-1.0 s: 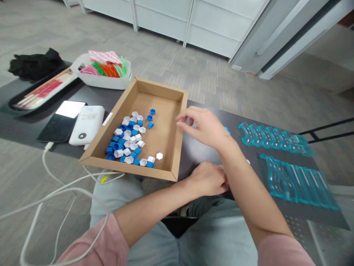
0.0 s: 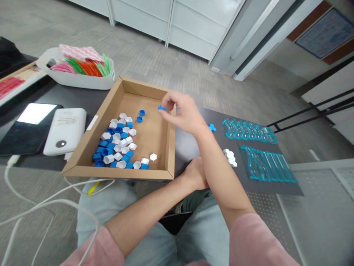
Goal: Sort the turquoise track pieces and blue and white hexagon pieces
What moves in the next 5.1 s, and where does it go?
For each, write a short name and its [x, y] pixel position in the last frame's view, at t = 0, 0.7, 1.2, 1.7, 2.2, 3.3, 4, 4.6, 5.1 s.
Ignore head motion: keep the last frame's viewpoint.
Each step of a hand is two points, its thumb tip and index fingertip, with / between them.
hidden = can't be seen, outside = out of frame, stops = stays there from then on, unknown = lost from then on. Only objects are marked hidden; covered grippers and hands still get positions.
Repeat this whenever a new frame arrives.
blue hexagon piece: [162, 109] [207, 120] [203, 122] [204, 124] [205, 124] [206, 125] [206, 125] hidden hidden
left hand: [216, 174]/[220, 169] [215, 174]/[211, 175] [214, 174]/[210, 175] [215, 174]/[211, 176] [214, 174]/[210, 174] [214, 174]/[210, 174] [215, 173]/[212, 175] [217, 174]/[213, 171] [215, 176]/[219, 160]
right hand: [161, 111]/[160, 108] [207, 122]/[205, 118] [206, 118]/[204, 118] [203, 120]/[203, 121] [206, 121]/[204, 122] [205, 123]/[205, 123] [209, 120]/[207, 121] [193, 114]/[190, 114] [141, 121]/[135, 120]

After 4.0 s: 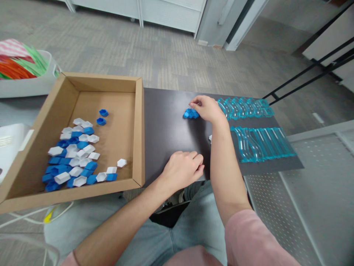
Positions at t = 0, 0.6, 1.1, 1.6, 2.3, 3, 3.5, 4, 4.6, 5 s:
blue hexagon piece: [101, 121] [101, 121] [102, 123] [102, 103] [194, 103] [191, 107] stops
left hand: [200, 165]/[199, 167] [203, 165]/[200, 162] [203, 167]/[207, 148] [204, 167]/[208, 157] [202, 165]/[199, 165] stops
right hand: [190, 105]/[189, 106] [159, 103]/[159, 103] [103, 123]/[98, 123] [104, 106]/[97, 101] [193, 104]/[194, 101] [191, 105]/[189, 105] stops

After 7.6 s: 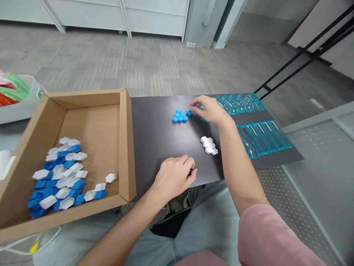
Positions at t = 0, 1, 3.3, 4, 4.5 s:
white hexagon piece: [81, 156] [81, 156] [102, 140] [215, 163] [211, 159]
right hand: [191, 110]/[188, 108] [186, 113]/[185, 114] [102, 143]/[100, 135] [211, 166]/[214, 163] [211, 163]/[211, 161]

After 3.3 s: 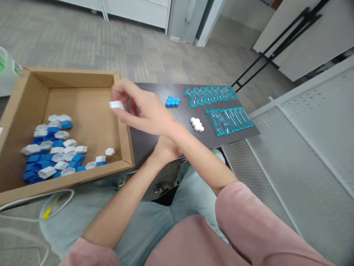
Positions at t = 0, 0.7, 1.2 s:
white hexagon piece: [117, 106] [202, 137] [199, 135]
right hand: [115, 109]/[112, 104] [199, 140]/[201, 138] [199, 138]/[198, 136]

